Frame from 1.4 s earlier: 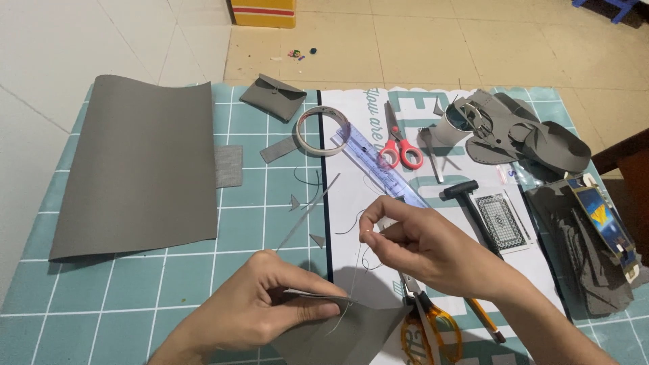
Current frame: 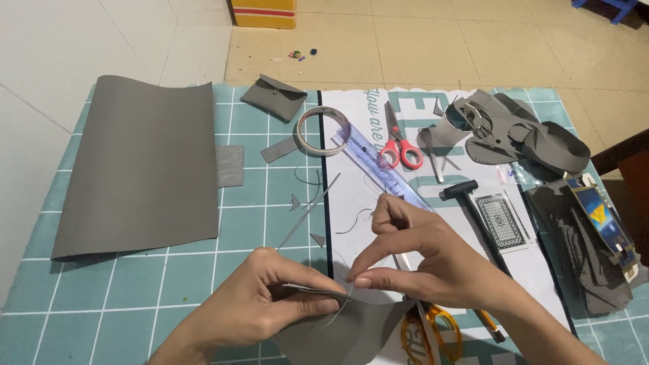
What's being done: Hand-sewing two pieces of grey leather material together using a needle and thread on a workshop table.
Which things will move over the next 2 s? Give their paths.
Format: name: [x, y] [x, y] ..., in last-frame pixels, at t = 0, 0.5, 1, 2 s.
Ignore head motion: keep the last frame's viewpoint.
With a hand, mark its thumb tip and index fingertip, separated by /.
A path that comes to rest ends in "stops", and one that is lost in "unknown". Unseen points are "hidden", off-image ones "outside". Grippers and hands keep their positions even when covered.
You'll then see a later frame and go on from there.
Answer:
sewing needle with thread: [352, 282] [365, 262] [370, 234] [524, 117]
right hand: [359, 281]/[350, 275] [367, 262]/[371, 264] [375, 237]/[379, 241] [529, 112]/[533, 109]

